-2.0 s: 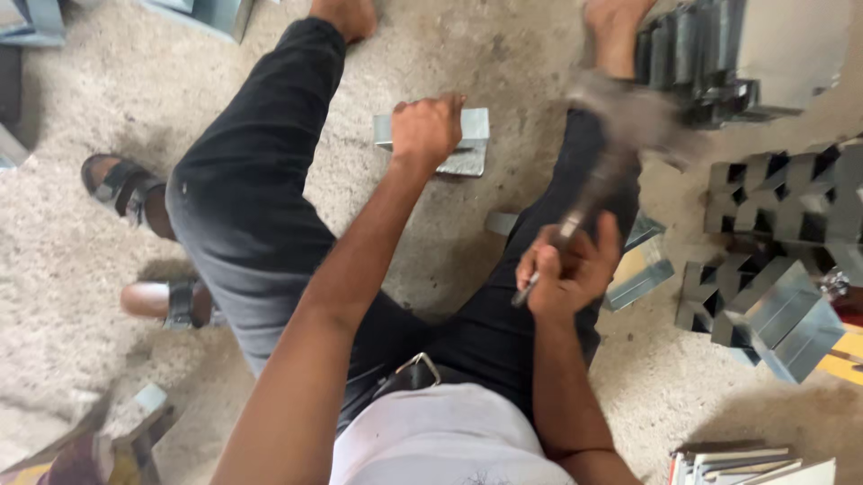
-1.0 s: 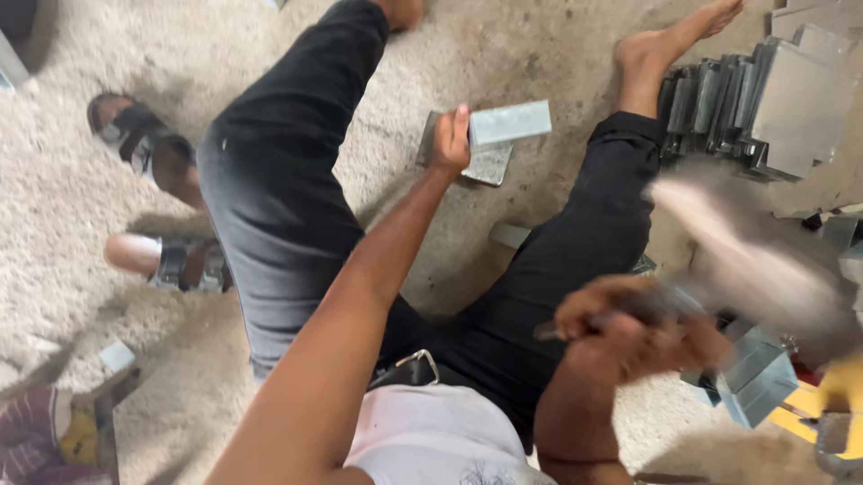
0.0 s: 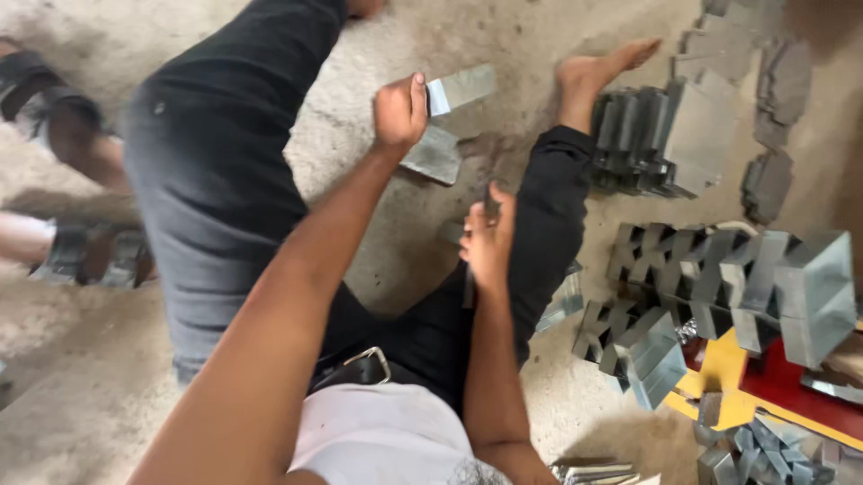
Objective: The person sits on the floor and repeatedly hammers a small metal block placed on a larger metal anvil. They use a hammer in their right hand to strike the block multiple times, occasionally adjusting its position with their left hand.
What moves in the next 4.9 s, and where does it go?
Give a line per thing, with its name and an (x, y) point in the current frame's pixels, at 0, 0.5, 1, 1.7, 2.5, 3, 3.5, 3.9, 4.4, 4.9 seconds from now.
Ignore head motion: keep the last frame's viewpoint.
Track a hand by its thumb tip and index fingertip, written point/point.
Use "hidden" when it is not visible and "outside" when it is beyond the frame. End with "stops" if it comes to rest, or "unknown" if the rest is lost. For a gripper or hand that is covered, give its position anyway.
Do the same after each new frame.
ball-peen hammer: (485, 209) (496, 218) (521, 190) (553, 199) (507, 222) (498, 212) (537, 229) stops
folded sheet-metal box: (456, 92) (432, 174) (427, 161) (430, 166) (436, 141) outside stops
folded sheet-metal box: (561, 304) (561, 304) (561, 304) (561, 304) (561, 304) (561, 304) (561, 304) (588, 311) (584, 306) (592, 324)
left hand: (429, 88)/(424, 109) (456, 138)/(456, 108) (418, 133)/(452, 102) (409, 141)/(417, 110) (406, 129)/(396, 102) outside (398, 54)/(398, 44) (395, 78)/(396, 72) (403, 83)/(404, 77) (423, 94)/(425, 90)
right hand: (479, 210)/(495, 192) (481, 212)/(499, 201) (495, 202)/(516, 183) (521, 210)/(537, 197) (487, 211)/(501, 203) (476, 210)/(479, 191) (582, 270)/(612, 274) (543, 291)/(548, 297) (564, 292)/(563, 302) (586, 333)/(577, 329)

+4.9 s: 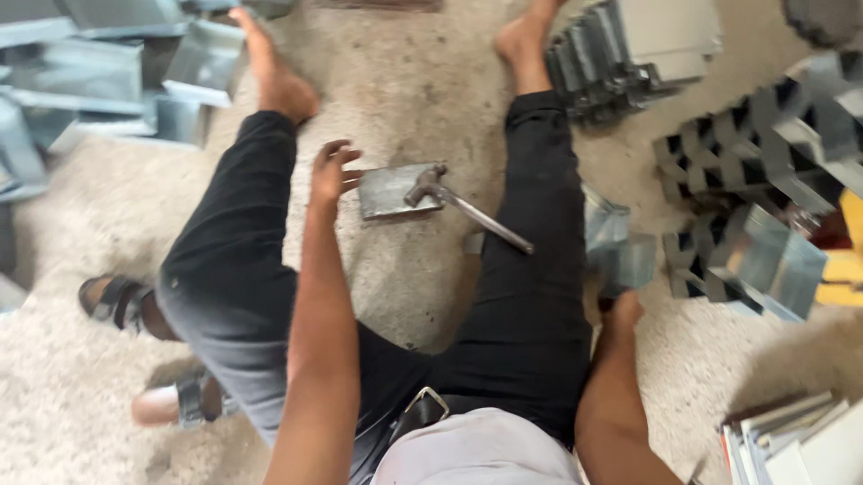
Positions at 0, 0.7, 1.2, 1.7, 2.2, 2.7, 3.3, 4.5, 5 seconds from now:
ball-peen hammer: (465, 207) (465, 207) (436, 219) (448, 204) (413, 193) (445, 189) (445, 183) (453, 205) (375, 185)
folded sheet-metal box: (624, 264) (391, 167) (368, 190) (377, 202) (376, 205) (362, 175) (369, 174) (378, 163) (411, 158)
left hand: (344, 149)/(349, 143) (357, 151)/(376, 159) (349, 172)/(350, 154) (375, 181)/(387, 164) (380, 182)/(392, 163) (386, 168)/(398, 146) (396, 160)/(393, 150) (397, 170)/(391, 146) (409, 171)/(402, 154)
right hand: (633, 274)/(624, 274) (435, 174)/(433, 169) (439, 227)/(438, 225) (438, 195)/(442, 179) (425, 200)/(424, 164) (444, 185)/(460, 152) (448, 189)/(459, 156) (459, 211)/(476, 173) (406, 188)/(397, 139)

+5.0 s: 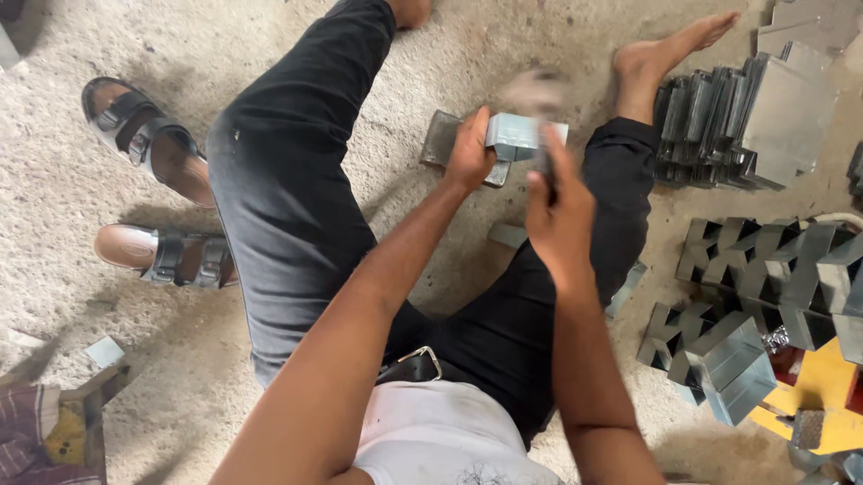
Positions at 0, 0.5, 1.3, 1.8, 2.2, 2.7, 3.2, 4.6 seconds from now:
ball-peen hammer: (546, 162) (534, 168) (537, 194) (540, 198) (544, 199) (497, 208) (498, 198) (495, 187)
folded sheet-metal box: (523, 137) (525, 138) (521, 134) (513, 143) (450, 136) (447, 120) (522, 124) (517, 124)
left hand: (488, 143)/(493, 123) (489, 145)/(494, 121) (484, 141)/(491, 112) (477, 153)/(481, 119) (438, 100)/(469, 73) (405, 95)/(421, 48) (548, 147)/(561, 105) (524, 139)/(559, 121)
right hand: (525, 169)/(547, 118) (523, 178)/(543, 142) (528, 200)/(553, 167) (529, 204)/(553, 173) (535, 200)/(562, 175) (486, 204)/(506, 184) (505, 186)/(490, 197) (491, 176)/(486, 185)

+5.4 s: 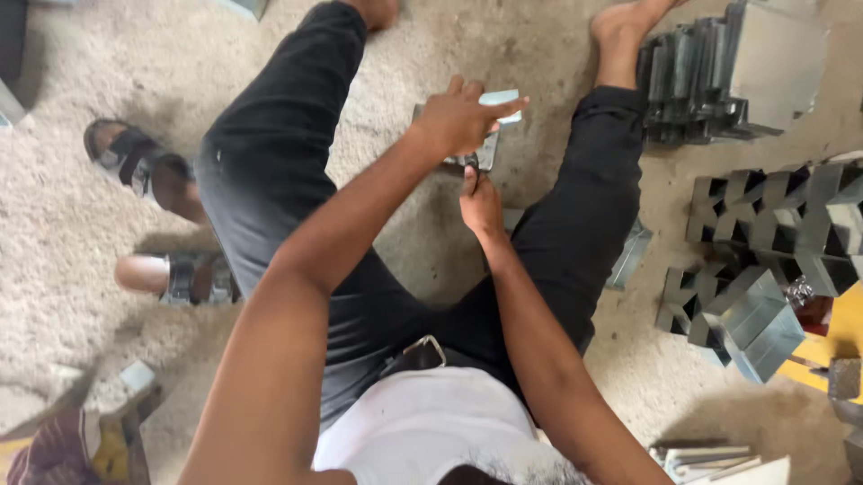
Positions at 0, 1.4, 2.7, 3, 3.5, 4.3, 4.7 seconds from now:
ball-peen hammer: (472, 175) (480, 188) (499, 190) (502, 184) (501, 177) (522, 162) (516, 171)
folded sheet-metal box: (483, 110) (482, 124) (449, 124) (425, 156) (411, 133) (429, 144) (434, 153)
left hand: (489, 145)/(522, 118) (494, 146)/(520, 116) (429, 115)/(437, 76) (407, 125)/(407, 91) (423, 96)/(423, 68) (415, 112)/(417, 89) (453, 123)/(436, 95)
right hand: (472, 179)/(471, 196) (477, 182)/(477, 197) (497, 174)/(494, 188) (493, 174)/(492, 179) (500, 163)/(490, 166) (517, 160)/(508, 164) (514, 160)/(507, 171)

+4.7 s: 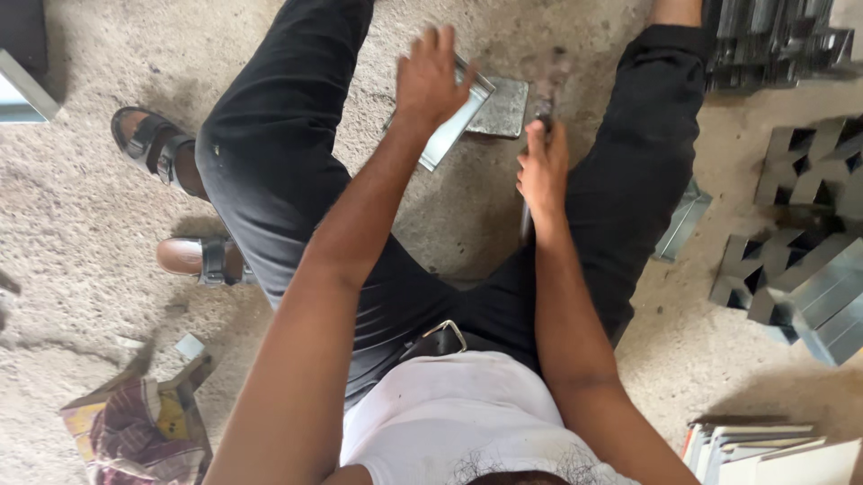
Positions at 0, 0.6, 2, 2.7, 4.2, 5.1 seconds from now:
ball-peen hammer: (539, 135) (566, 151) (526, 148) (516, 173) (536, 123) (544, 155)
folded sheet-metal box: (448, 115) (488, 63) (499, 62) (446, 104) (445, 133) (422, 96)
left hand: (469, 77)/(448, 44) (438, 69)/(445, 71) (454, 61)/(454, 69) (446, 70)/(471, 46) (446, 102)/(473, 88) (446, 76)/(461, 80)
right hand: (536, 124)/(529, 135) (585, 143)/(554, 146) (520, 156)/(517, 165) (512, 161)/(510, 165) (529, 138)/(525, 135) (549, 164)/(532, 149)

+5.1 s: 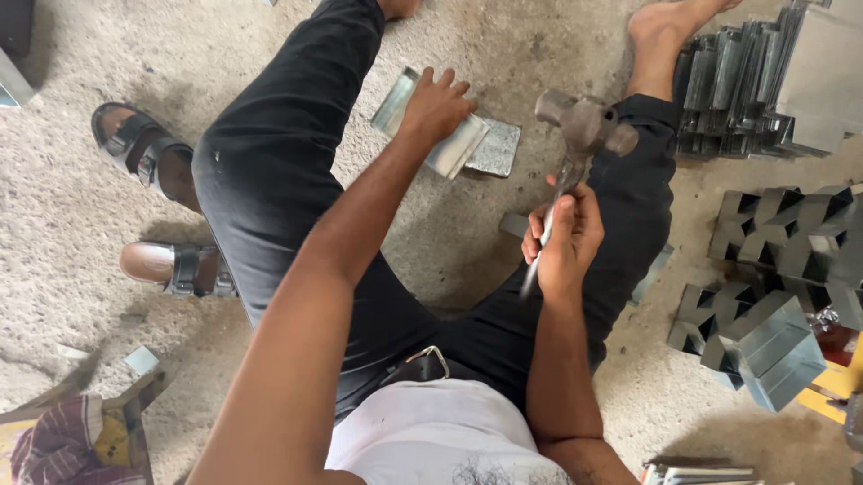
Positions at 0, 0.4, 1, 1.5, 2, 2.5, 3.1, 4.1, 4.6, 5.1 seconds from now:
ball-peen hammer: (562, 189) (560, 194) (539, 167) (611, 196) (773, 283) (623, 141) (549, 153) (522, 173) (554, 172) (549, 155)
folded sheet-metal box: (431, 124) (443, 144) (456, 158) (460, 128) (463, 128) (461, 128) (460, 126) (524, 103) (516, 115) (513, 111)
left hand: (456, 109)/(469, 113) (453, 105)/(482, 99) (472, 120)/(482, 114) (478, 124)/(500, 101) (476, 125)/(480, 114) (478, 118)/(478, 114) (477, 116)/(478, 112) (485, 129)/(480, 108) (479, 130)/(477, 107) (475, 130)/(477, 117)
right hand: (568, 198)/(549, 183) (557, 202)/(546, 185) (531, 172)/(542, 159) (617, 205)/(612, 183) (732, 299)/(746, 250) (615, 154)/(617, 128) (541, 155)/(552, 139) (516, 189)/(533, 166) (543, 193)/(562, 163) (542, 169)/(564, 137)

